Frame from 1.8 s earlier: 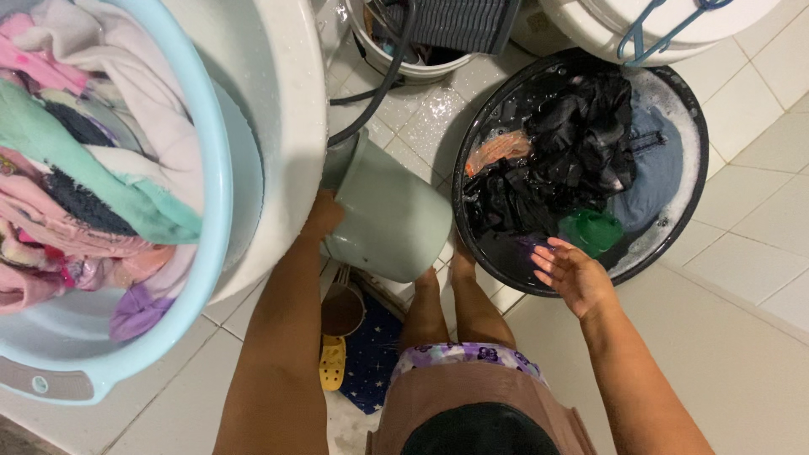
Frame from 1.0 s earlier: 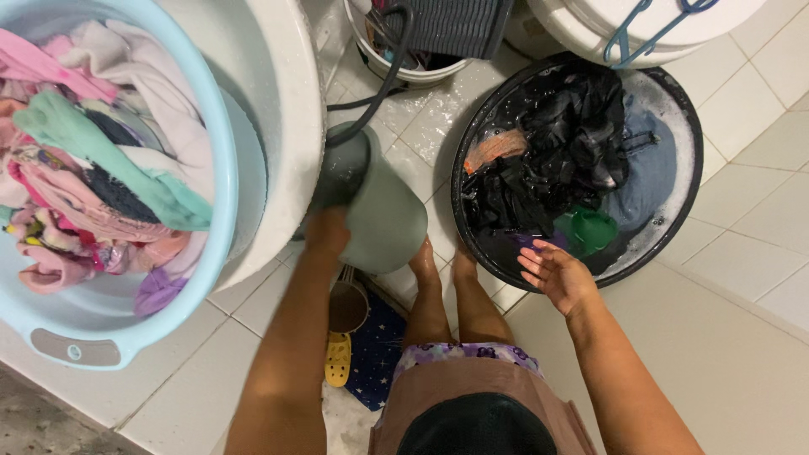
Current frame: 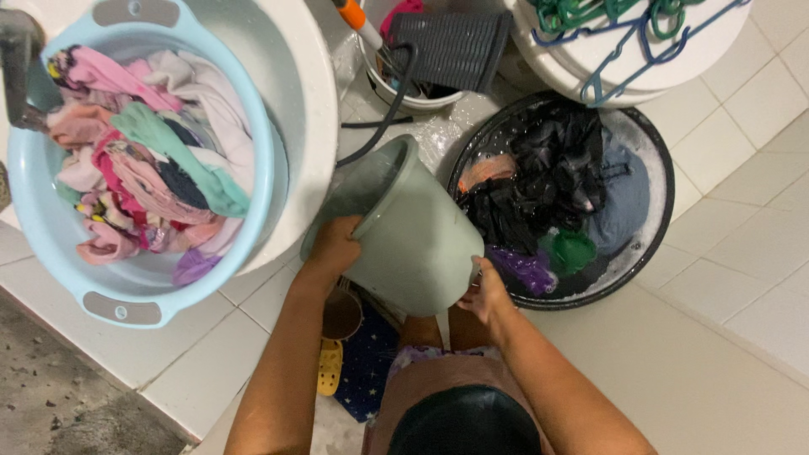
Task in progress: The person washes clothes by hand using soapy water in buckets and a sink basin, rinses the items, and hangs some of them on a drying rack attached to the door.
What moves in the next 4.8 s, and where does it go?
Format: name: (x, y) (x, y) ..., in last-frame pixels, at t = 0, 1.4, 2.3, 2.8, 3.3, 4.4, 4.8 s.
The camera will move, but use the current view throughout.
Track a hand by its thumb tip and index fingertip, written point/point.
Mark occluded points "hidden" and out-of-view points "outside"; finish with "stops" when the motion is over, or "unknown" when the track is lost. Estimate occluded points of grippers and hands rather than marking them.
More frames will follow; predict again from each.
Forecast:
grey-green plastic bucket: (398, 227) (426, 230) (436, 178) (463, 215) (449, 250) (569, 285) (584, 268)
left hand: (352, 248)/(371, 231) (405, 248)/(403, 242) (343, 170)/(325, 163) (410, 240)/(389, 219) (471, 347)/(477, 340) (465, 128)/(458, 142) (461, 84)/(467, 101)
right hand: (475, 256)/(472, 270) (512, 292)/(506, 290) (499, 239)/(520, 208) (537, 264)/(546, 249) (543, 323)/(529, 302) (587, 371)/(572, 372) (592, 342)/(584, 341)

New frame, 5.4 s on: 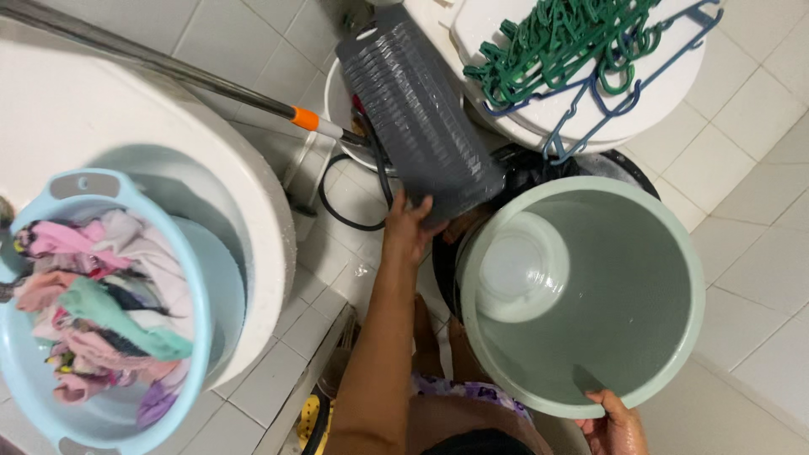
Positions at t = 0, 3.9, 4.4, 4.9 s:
grey-green plastic bucket: (582, 297) (376, 91) stops
left hand: (429, 200)/(413, 184) outside outside outside

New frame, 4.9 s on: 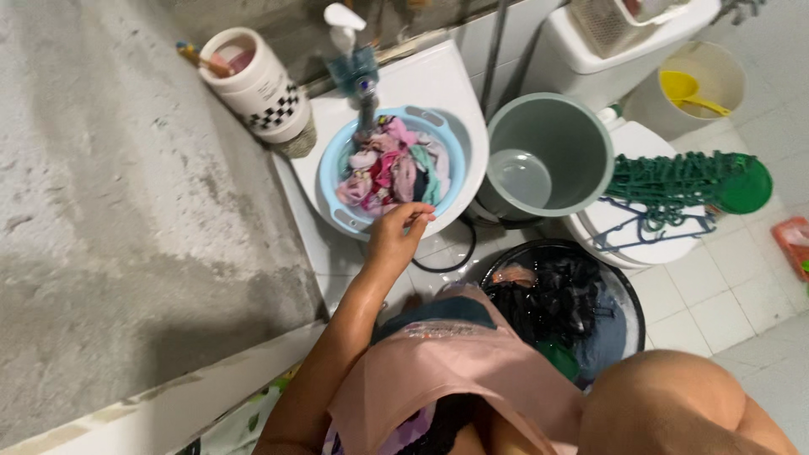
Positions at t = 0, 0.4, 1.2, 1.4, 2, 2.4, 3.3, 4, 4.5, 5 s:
bunch of pink and mint clothes: (386, 171) (386, 171) (379, 156) (382, 159) (364, 139) (385, 133) (382, 131) (382, 131) (382, 131) (386, 151)
left hand: (427, 218)/(432, 210) (393, 185)/(396, 179) (367, 166)/(353, 149) (374, 146)/(361, 141) (362, 160)/(346, 145) (405, 148)/(403, 143) (429, 107)/(433, 111) (376, 83)/(365, 88) (374, 82)/(352, 100) (380, 167)/(378, 159)
right hand: outside (566, 342)/(485, 364) (386, 155)/(395, 140) (392, 149)/(400, 141) (374, 172)/(374, 161) (414, 165)/(415, 141) (442, 141)/(434, 137) (425, 144)/(415, 140) (421, 147)/(413, 147) (403, 162)/(406, 147)

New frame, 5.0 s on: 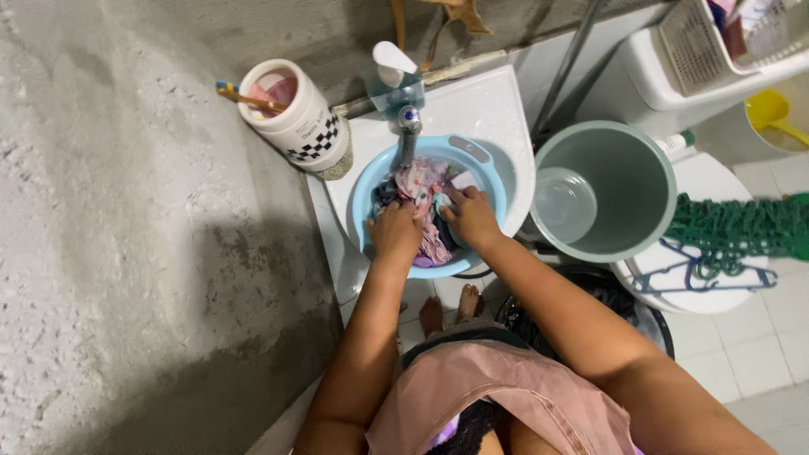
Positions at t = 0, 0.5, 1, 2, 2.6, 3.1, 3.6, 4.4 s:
green clip hanger: hidden hidden hidden (723, 258) (725, 254) (750, 320) outside outside
bunch of pink and mint clothes: (426, 209) (404, 175) stops
left hand: (417, 219)/(414, 208) (563, 226)/(548, 227) (567, 323)/(578, 312) (550, 321)/(547, 315) (556, 322)/(552, 317) (580, 337)/(578, 332) (600, 384)/(602, 377) (601, 408)/(602, 399)
right hand: (442, 210)/(446, 191) (547, 234)/(548, 242) (600, 305)/(599, 300) (681, 263)/(676, 259) (677, 275)/(682, 264) (670, 351)/(663, 349) outside outside

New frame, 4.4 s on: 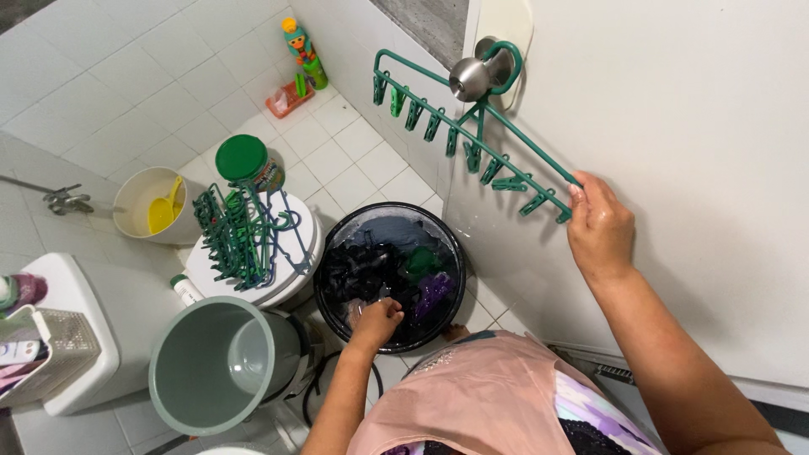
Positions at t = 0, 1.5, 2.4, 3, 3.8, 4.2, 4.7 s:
left hand: (401, 314)/(397, 309) outside outside outside outside outside outside
right hand: (577, 187)/(574, 176) (310, 385)/(294, 382) outside outside outside outside outside

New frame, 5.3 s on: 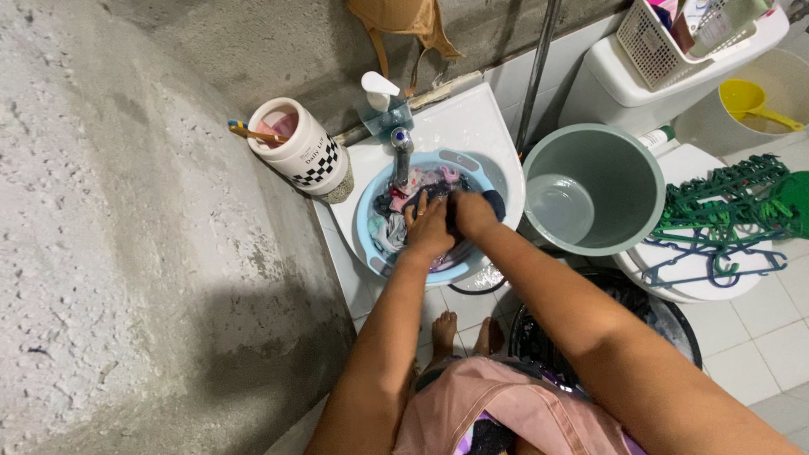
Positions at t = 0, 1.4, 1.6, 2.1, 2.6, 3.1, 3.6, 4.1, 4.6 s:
dark navy garment: (458, 205) (460, 183) (455, 184) (459, 208) (449, 134) (440, 169) (422, 154) (419, 145) (482, 122)
left hand: (451, 231)/(444, 196) (455, 177)/(431, 167) (458, 217)/(451, 190) (463, 229)/(451, 194) (457, 159)/(442, 133) (435, 151)/(452, 148) (451, 183)/(446, 176) (452, 176)/(433, 157) (497, 148)/(484, 103)
right hand: (453, 209)/(455, 201) (482, 152)/(486, 154) (470, 202)/(467, 191) (464, 202)/(460, 197) (486, 113)/(465, 116) (432, 147)/(422, 111) (402, 117)/(398, 137) (420, 116)/(416, 130) (497, 71)/(483, 68)

